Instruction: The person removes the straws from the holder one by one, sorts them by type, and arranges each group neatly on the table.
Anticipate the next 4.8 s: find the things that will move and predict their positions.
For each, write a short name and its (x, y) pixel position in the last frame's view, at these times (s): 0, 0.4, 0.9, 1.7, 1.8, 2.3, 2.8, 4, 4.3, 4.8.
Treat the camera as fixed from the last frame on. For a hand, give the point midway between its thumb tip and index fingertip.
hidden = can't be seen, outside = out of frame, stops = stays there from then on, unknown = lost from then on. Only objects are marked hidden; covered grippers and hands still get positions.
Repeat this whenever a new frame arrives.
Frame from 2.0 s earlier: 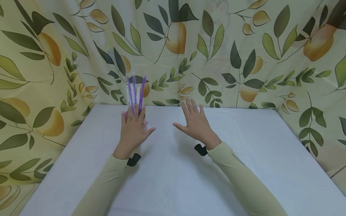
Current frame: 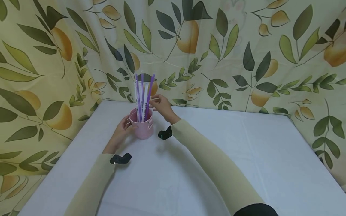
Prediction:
purple bendy straw: (149, 98) (148, 97) (148, 99) (155, 92) (157, 90) (170, 80) (198, 86) (238, 132) (235, 135) (231, 136)
right hand: (156, 99) (154, 102) (153, 100) (161, 94) (162, 92) (175, 78) (201, 84) (241, 122) (238, 126) (235, 129)

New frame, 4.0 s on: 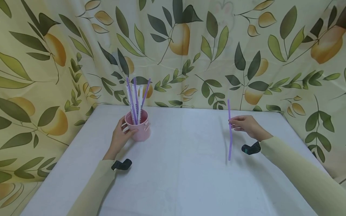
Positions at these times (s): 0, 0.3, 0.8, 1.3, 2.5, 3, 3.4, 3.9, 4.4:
purple bendy straw: (230, 130) (227, 133) (223, 134) (221, 134) (206, 130) stops
right hand: (235, 121) (233, 125) (230, 127) (228, 128) (225, 118) (206, 108) (185, 103) (165, 98) (155, 97)

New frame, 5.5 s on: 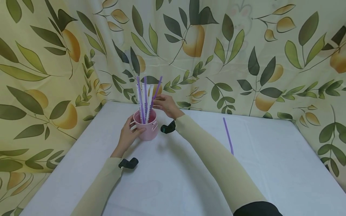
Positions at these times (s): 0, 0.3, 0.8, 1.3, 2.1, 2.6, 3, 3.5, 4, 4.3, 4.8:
purple straw in clear wrapper: (155, 98) (156, 92) (157, 83) (161, 74) (185, 82) (205, 98) (225, 104) (243, 120) (245, 132) (243, 135) (240, 137)
right hand: (159, 99) (159, 94) (161, 84) (165, 74) (189, 77) (207, 94) (226, 100) (245, 112) (247, 122) (246, 126) (244, 128)

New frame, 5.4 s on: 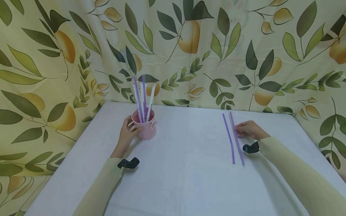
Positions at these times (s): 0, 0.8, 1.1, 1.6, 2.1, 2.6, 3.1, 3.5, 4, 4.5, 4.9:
white paper-wrapped straw: (151, 103) (151, 103) (151, 103) (151, 103) (151, 103) (151, 103) (151, 103) (151, 103) (151, 103) (151, 99) (152, 94)
right hand: (240, 129) (242, 127) (241, 116) (228, 95) (202, 90) (177, 92) (164, 96) (158, 101) (156, 102) (157, 98) (157, 92)

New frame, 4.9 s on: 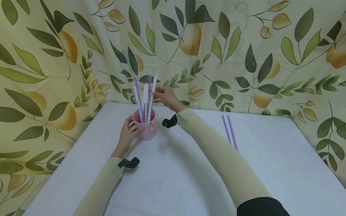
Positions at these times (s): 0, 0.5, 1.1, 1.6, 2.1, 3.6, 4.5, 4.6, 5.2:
white paper-wrapped straw: (153, 95) (158, 83) (174, 83) (180, 102) (178, 120) (177, 132) (177, 136) stops
right hand: (158, 92) (164, 76) (178, 76) (184, 94) (182, 110) (184, 123) (186, 120) (185, 117) (176, 100)

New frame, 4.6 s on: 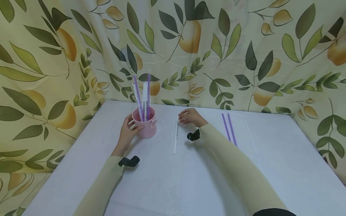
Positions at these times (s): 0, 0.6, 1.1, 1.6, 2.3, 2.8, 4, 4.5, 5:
purple straw in clear wrapper: (149, 96) (149, 96) (149, 96) (148, 97) (151, 95) (153, 86) (193, 74) (217, 91) (239, 113)
right hand: (185, 116) (175, 98) (160, 98) (154, 101) (155, 99) (158, 89) (195, 75) (218, 91) (241, 109)

